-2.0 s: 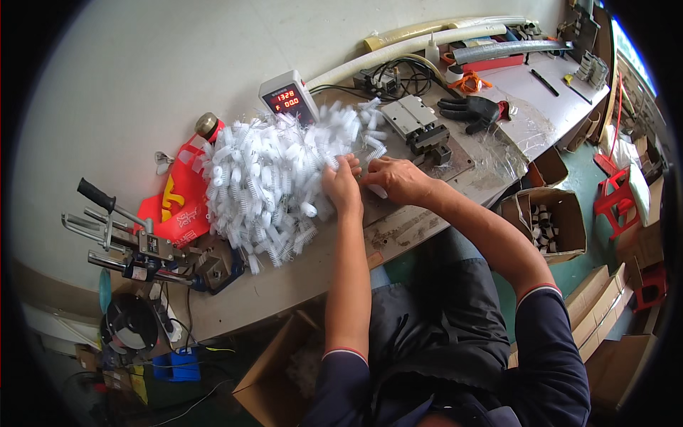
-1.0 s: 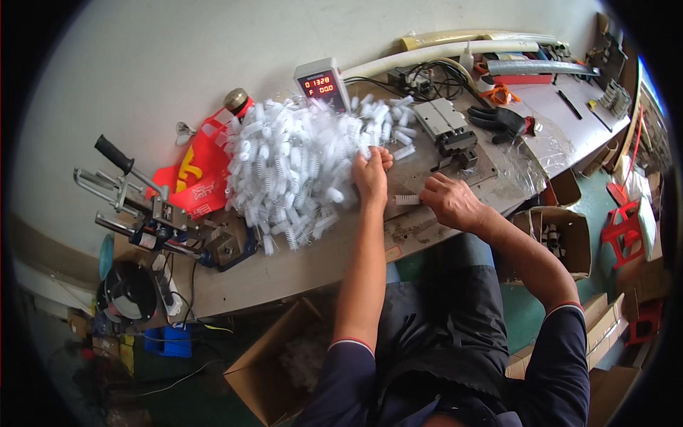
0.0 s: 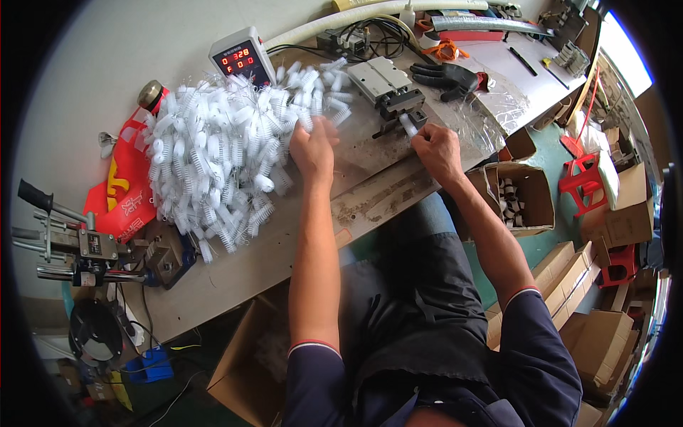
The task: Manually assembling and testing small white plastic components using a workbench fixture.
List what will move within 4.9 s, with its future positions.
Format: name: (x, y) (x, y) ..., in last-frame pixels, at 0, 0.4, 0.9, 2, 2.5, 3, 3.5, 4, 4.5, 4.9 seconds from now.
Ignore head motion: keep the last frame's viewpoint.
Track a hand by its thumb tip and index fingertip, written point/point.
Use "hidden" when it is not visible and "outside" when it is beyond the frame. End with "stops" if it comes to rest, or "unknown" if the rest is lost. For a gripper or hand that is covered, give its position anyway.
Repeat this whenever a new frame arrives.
bunch of small white brushes: (305, 118) (312, 118) (372, 122) (285, 139) (293, 135) (300, 132) (304, 135) (310, 131) (335, 126) (387, 121)
small white wire-stem brush: hidden hidden hidden (338, 105) (332, 108) (408, 138) (408, 128) (408, 124) stops
left hand: (316, 116)/(324, 121) (321, 116)/(327, 119) (367, 129)/(365, 125) (293, 137)/(297, 136) (304, 132)/(308, 137) (312, 131)/(314, 136) (316, 133)/(317, 138) (315, 134)/(314, 133) (331, 138)/(328, 131) (375, 139)/(372, 126)
right hand: (418, 139)/(420, 140) (417, 137)/(418, 138) (409, 133)/(414, 136) (332, 135)/(333, 132) (349, 129)/(349, 125) (414, 153)/(416, 144) (417, 141)/(420, 134) (416, 137)/(419, 134) (414, 131)/(420, 132) (412, 130)/(420, 134)

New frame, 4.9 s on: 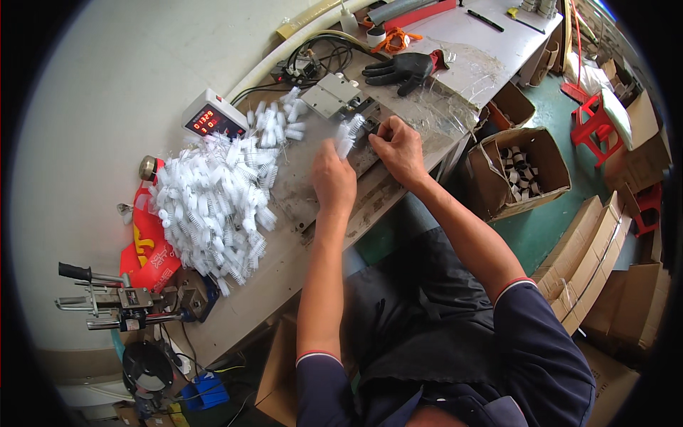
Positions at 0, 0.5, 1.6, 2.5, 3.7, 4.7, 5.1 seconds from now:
bunch of small white brushes: (347, 136) (349, 141) (261, 182) (268, 174) (272, 168) (356, 136) (262, 173)
small white wire-stem brush: hidden hidden (299, 125) (373, 140) (364, 130) hidden hidden
left hand: (340, 156)/(333, 146) (336, 161)/(336, 155) (270, 183)/(270, 183) (279, 176)/(280, 175) (281, 177)/(278, 171) (343, 158)/(340, 152) (271, 177)/(274, 172)
right hand: (372, 137)/(383, 138) (373, 137)/(383, 136) (295, 153)/(301, 148) (390, 160)/(394, 158) (379, 144)/(384, 144) (376, 142)/(382, 143) (314, 174)/(314, 169)

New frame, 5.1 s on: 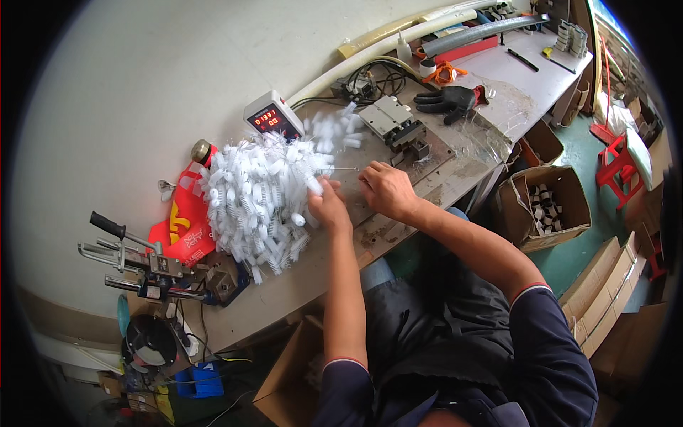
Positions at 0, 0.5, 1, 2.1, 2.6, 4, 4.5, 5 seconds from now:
bunch of small white brushes: (315, 175) (317, 175) (321, 174) (320, 174) (320, 177) (339, 165) (310, 191) (315, 186)
small white wire-stem brush: hidden (339, 169) (414, 170) (417, 153) (414, 154) hidden hidden hidden
left hand: (324, 180)/(326, 177) (327, 178)/(331, 175) (329, 177)/(335, 174) (330, 177)/(334, 174) (329, 178)/(329, 173) (347, 183)/(344, 176) (315, 187)/(317, 186) (323, 183)/(323, 182)
right hand: (364, 183)/(365, 178) (354, 175)/(361, 174) (424, 186)/(428, 187) (429, 162)/(432, 163) (426, 164)/(429, 166) (413, 163)/(417, 165) (338, 172)/(335, 166) (387, 184)/(391, 183)

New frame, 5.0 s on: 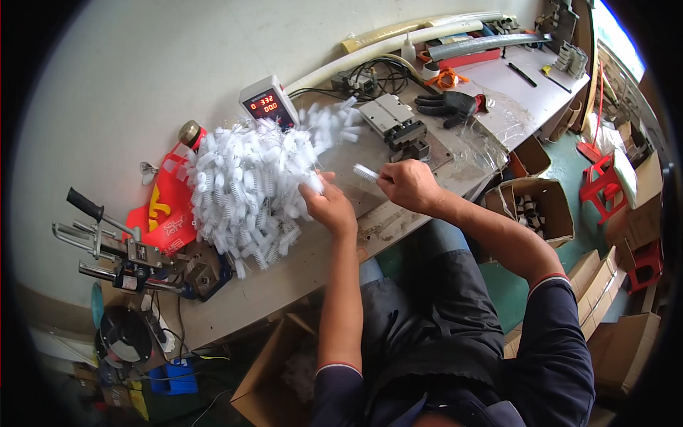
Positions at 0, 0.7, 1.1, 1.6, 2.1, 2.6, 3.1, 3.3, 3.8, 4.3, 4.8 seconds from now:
bunch of small white brushes: (308, 177) (330, 170) (334, 168) (332, 171) (378, 152) (404, 150) (303, 183) (302, 184) (309, 177) (316, 172) (316, 172)
small white wire-stem brush: (366, 173) (412, 153) (413, 152) (412, 152) (408, 149) hidden hidden hidden hidden hidden hidden
small white wire-stem brush: hidden hidden hidden hidden hidden hidden hidden hidden (336, 153) (352, 161) (369, 207)
small white wire-stem brush: hidden hidden hidden hidden hidden hidden hidden hidden (344, 160) (344, 151) (364, 151)
left hand: (318, 175)/(317, 174) (337, 171)/(335, 167) (338, 176)/(339, 171) (338, 175)/(332, 174) (371, 177)/(366, 169) (392, 168)/(392, 163) (316, 178)/(315, 176) (311, 180)/(311, 178) (321, 175)/(322, 173) (326, 175)/(325, 171) (326, 175)/(325, 169)
right hand: (383, 181)/(387, 181) (422, 165)/(424, 167) (422, 163)/(425, 165) (420, 162)/(422, 165) (418, 157)/(421, 161) (417, 158)/(420, 159) (365, 173)/(370, 173) (323, 163)/(332, 165) (351, 173)/(357, 176) (374, 177)/(373, 176) (391, 210)/(397, 215)

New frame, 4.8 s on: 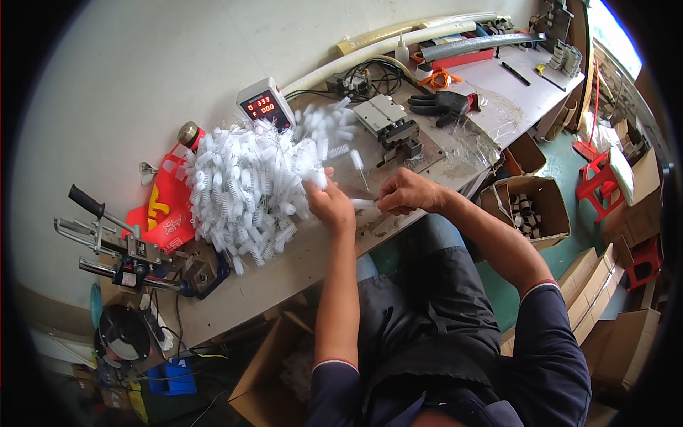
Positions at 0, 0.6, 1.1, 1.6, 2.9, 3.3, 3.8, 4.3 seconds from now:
bunch of small white brushes: (312, 171) (315, 168) (319, 168) (322, 167) (392, 147) (399, 148) (319, 155) (300, 168)
small white wire-stem brush: (363, 204) (408, 155) (406, 151) (406, 152) hidden hidden hidden hidden
small white wire-stem brush: (356, 160) (356, 160) (356, 160) (356, 160) (356, 160) (356, 160) (356, 160) (335, 149)
left hand: (321, 173)/(320, 168) (325, 174)/(326, 168) (328, 171)/(325, 165) (329, 173)/(324, 166) (380, 166)/(379, 162) (386, 168)/(386, 165) (336, 160)/(341, 160) (317, 163)/(325, 162)
right hand: (384, 207)/(390, 212) (419, 168)/(422, 169) (415, 164)/(419, 166) (416, 163)/(420, 166) (404, 159)/(409, 163) (406, 160)/(410, 162) (402, 160)/(409, 164) (353, 164)/(354, 162)

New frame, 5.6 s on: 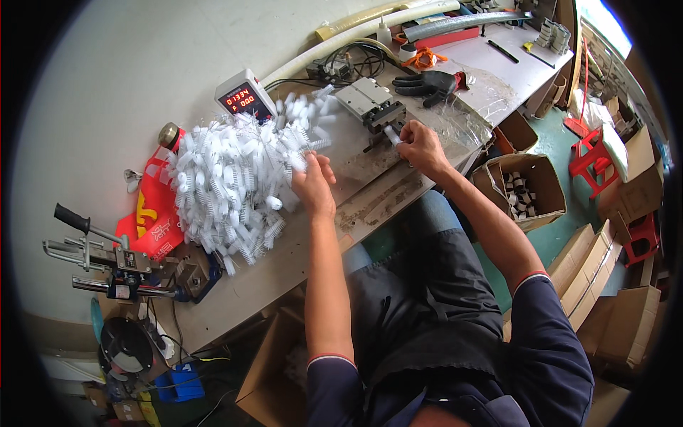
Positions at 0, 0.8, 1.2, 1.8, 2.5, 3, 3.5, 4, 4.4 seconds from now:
bunch of small white brushes: (295, 154) (291, 155) (330, 137) (388, 133) (286, 165) (286, 164) (284, 163) (288, 159) (290, 159)
small white wire-stem brush: hidden hidden hidden (320, 130) (320, 130) (316, 138) (362, 164) (393, 137) (390, 135)
left hand: (309, 153)/(315, 153) (305, 156)/(308, 151) (338, 157)/(335, 148) (374, 152)/(374, 147) (293, 166)/(292, 165) (295, 162)/(295, 162) (296, 164)/(296, 163) stops
right hand: (401, 145)/(405, 140) (397, 142)/(401, 141) (397, 142)/(403, 139) (401, 141)/(404, 138) (318, 156)/(317, 148) (338, 155)/(334, 145) (378, 172)/(386, 173) (403, 148)/(406, 148) (400, 144)/(404, 147)

